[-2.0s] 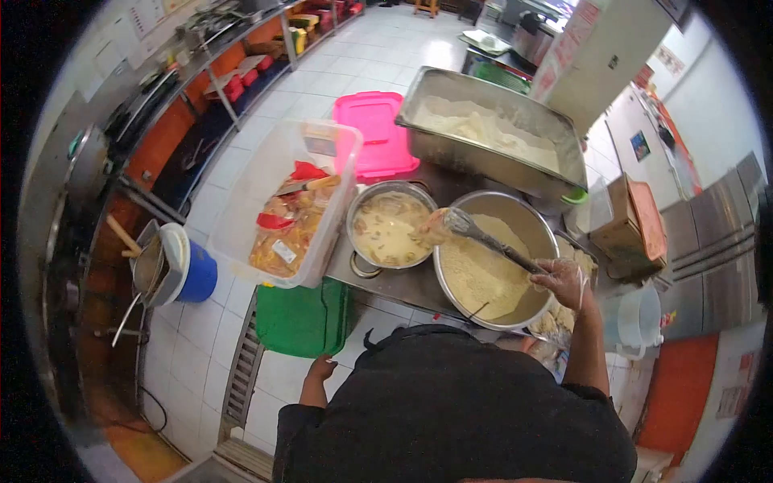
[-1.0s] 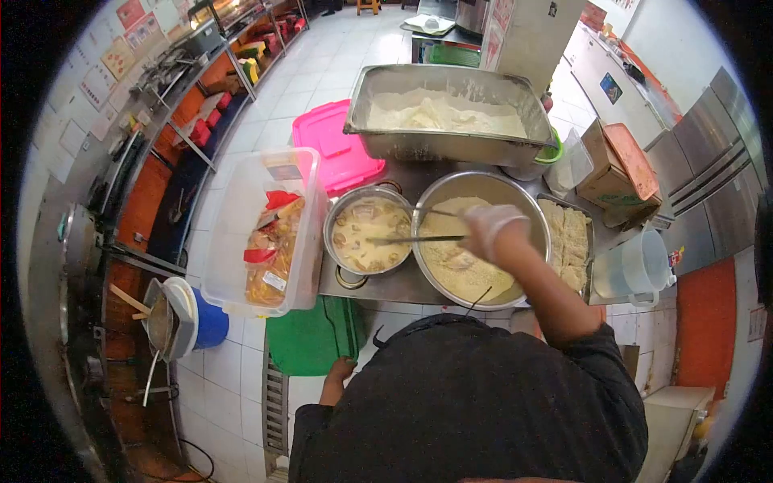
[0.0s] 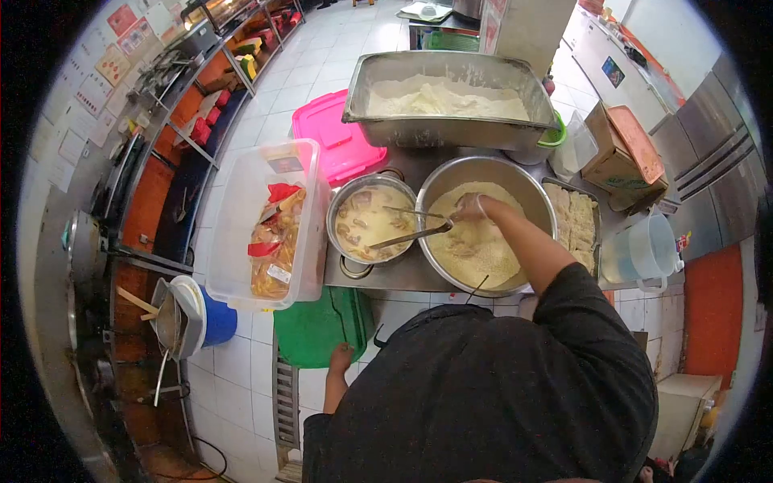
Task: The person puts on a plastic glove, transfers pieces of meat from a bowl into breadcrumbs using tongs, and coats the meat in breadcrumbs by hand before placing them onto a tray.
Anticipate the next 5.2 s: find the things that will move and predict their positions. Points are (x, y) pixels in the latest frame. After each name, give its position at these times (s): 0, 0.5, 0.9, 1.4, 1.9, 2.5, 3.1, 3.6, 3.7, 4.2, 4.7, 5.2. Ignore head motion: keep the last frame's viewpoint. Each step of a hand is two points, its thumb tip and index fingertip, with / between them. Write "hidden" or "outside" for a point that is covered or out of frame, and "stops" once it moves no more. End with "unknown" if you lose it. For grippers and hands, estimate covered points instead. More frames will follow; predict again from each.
piece of meat: (463, 245) hidden hidden hidden hidden hidden hidden (466, 216) (472, 226) (477, 232) (462, 226) hidden
left hand: (354, 349)/(348, 346) (366, 366)/(359, 363) (361, 360)/(354, 358) (360, 361)/(355, 357) (363, 358)/(357, 355) (363, 369)/(358, 369) (361, 363)/(355, 359) (366, 374)/(361, 373) (365, 375)/(360, 375) (363, 361)/(357, 357) (365, 368)/(359, 366) (364, 368)/(357, 366)
right hand: (455, 221)/(455, 208) (451, 234)/(448, 220) (463, 240)/(464, 239) (487, 235)/(479, 216) (479, 218)/(480, 210) (455, 271)/(457, 254) (446, 231)/(448, 201) (473, 212)/(475, 208) (481, 223)/(487, 219) (474, 210)/(476, 205) (464, 209)/(458, 211) (469, 221)/(472, 220)

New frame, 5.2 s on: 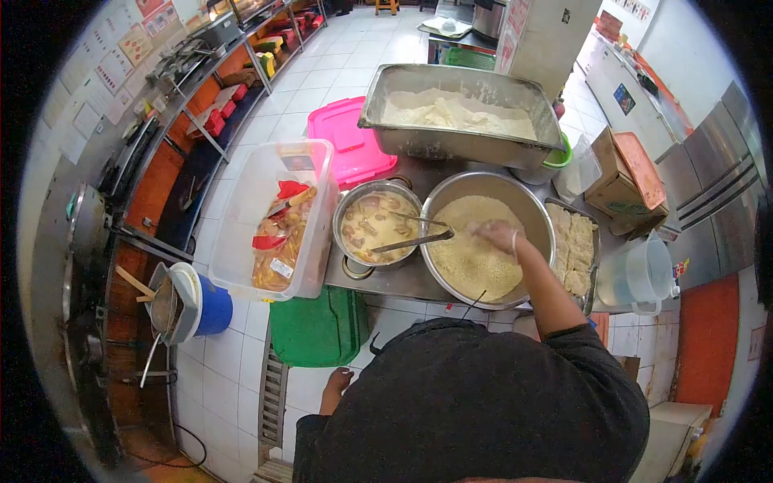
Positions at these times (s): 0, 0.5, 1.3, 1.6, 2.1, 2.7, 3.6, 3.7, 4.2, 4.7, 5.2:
piece of meat: hidden hidden (465, 239) (485, 238) (470, 252) (464, 257) (468, 243) (469, 241) (471, 234) (483, 217) (482, 242)
right hand: (471, 233)/(474, 233) (467, 226)/(471, 219) (463, 243)/(470, 237) (473, 238)/(482, 228) (472, 268)/(479, 272) (461, 236)/(458, 243) (464, 217)/(464, 221) (459, 222)/(463, 211) (459, 227)/(458, 227) (479, 220)/(481, 208) (478, 237)/(476, 238)

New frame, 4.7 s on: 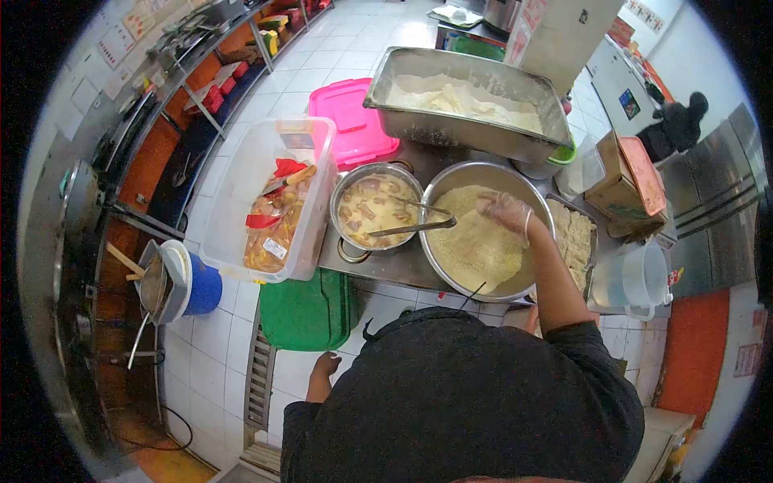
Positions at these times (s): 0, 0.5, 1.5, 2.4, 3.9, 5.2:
metal tongs: (415, 219) (415, 219) (415, 219) (415, 219) (396, 207) (426, 201)
piece of meat: (484, 208) (481, 232) (481, 220) (569, 300) hidden hidden
piece of meat: hidden hidden hidden hidden (359, 208) (378, 180)
left hand: (342, 358)/(336, 356) (347, 350)/(342, 347) (341, 360)/(337, 356) (351, 330)/(348, 325) (348, 360)/(342, 358) (348, 350)/(344, 354)
right hand: (481, 211)/(483, 199) (478, 227)/(475, 228) (480, 229)/(482, 219) (574, 295)/(577, 287) (437, 215)/(442, 208) (458, 226)/(462, 215)

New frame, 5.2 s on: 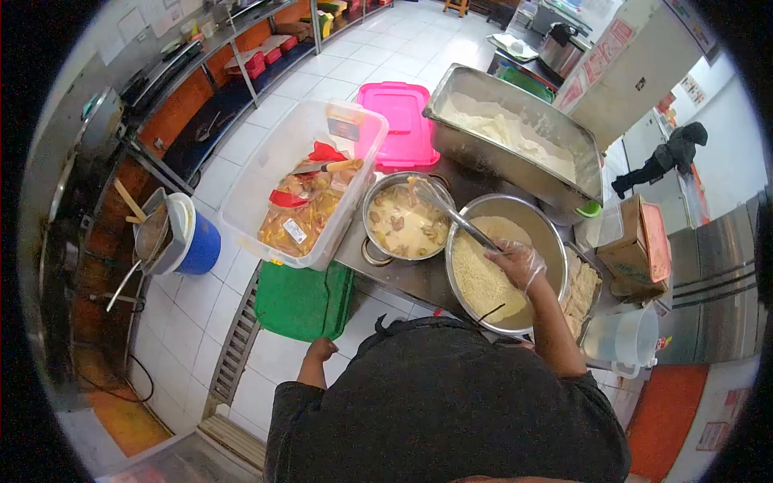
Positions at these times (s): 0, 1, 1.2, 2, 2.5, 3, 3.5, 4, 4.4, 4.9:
metal tongs: (463, 223) (455, 230) (455, 230) (518, 277) (444, 237) (436, 251) stops
piece of meat: (422, 191) (414, 206) (414, 204) (495, 253) (494, 256) (493, 259) (493, 259) hidden hidden hidden
left hand: (339, 347)/(333, 350) (338, 354)/(329, 357) (339, 354)/(334, 347) (338, 338)/(333, 334) (340, 334)/(335, 332) (332, 354)/(326, 354) (332, 340)/(327, 338) (336, 343)/(332, 343) (335, 338)/(329, 337) (330, 338)/(326, 338)
right hand: (489, 255)/(493, 244) (486, 261)/(493, 249) (486, 261)/(493, 249) (552, 305)/(558, 286) (479, 256)/(486, 247) (455, 213)/(457, 216) (462, 296)/(470, 287) (498, 282)/(509, 287) (484, 277)/(487, 283) (482, 261)/(489, 243)

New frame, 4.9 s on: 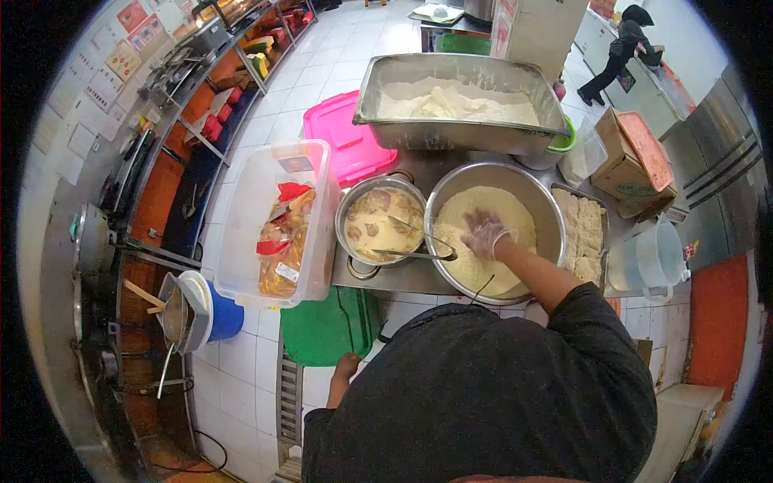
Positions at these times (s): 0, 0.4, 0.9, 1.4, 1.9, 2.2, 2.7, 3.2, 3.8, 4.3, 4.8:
piece of meat: hidden (475, 235) (473, 222) hidden hidden hidden hidden (478, 208) hidden hidden hidden
left hand: (360, 355)/(357, 356) (367, 363)/(363, 365) (365, 358)/(360, 356) (365, 362)/(359, 362) (368, 358)/(363, 358) (368, 365)/(362, 365) (368, 355)/(364, 355) (364, 378)/(359, 378) (368, 362)/(361, 360) (372, 360)/(366, 357) (369, 373)/(363, 372)
right hand: (469, 237)/(471, 216) (475, 237)/(482, 226) (489, 243)/(493, 235) (476, 221)/(479, 218) (449, 262)/(458, 258) (471, 214)/(477, 207) (459, 221)/(469, 206) (474, 227)/(485, 214) (481, 253)/(482, 258) (449, 241)/(455, 217) (445, 243)/(446, 220)

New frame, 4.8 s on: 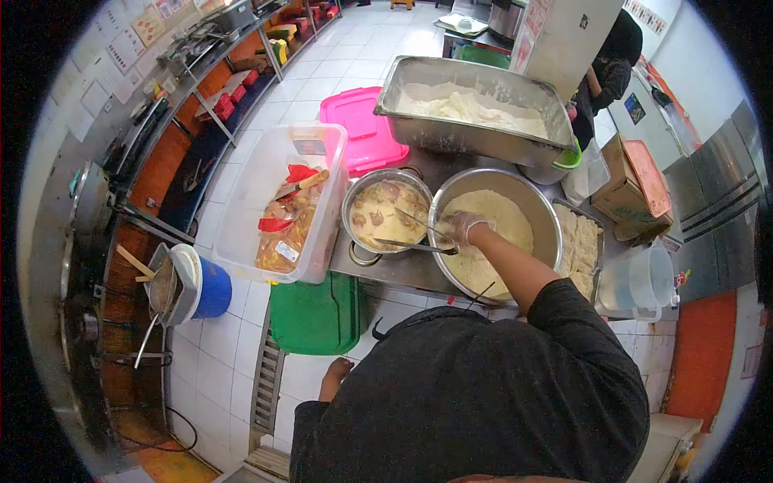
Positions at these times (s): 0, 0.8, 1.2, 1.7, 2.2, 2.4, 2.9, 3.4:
piece of meat: hidden (488, 243) (486, 223) (468, 230) (468, 225) (469, 223) (469, 218) (505, 225)
right hand: (446, 241)/(450, 220) (480, 247)/(490, 238) (489, 229)/(486, 215) (470, 247)/(477, 259) (449, 235)/(452, 218) (460, 227)/(458, 214) (472, 230)/(473, 219) (511, 226)/(516, 204)

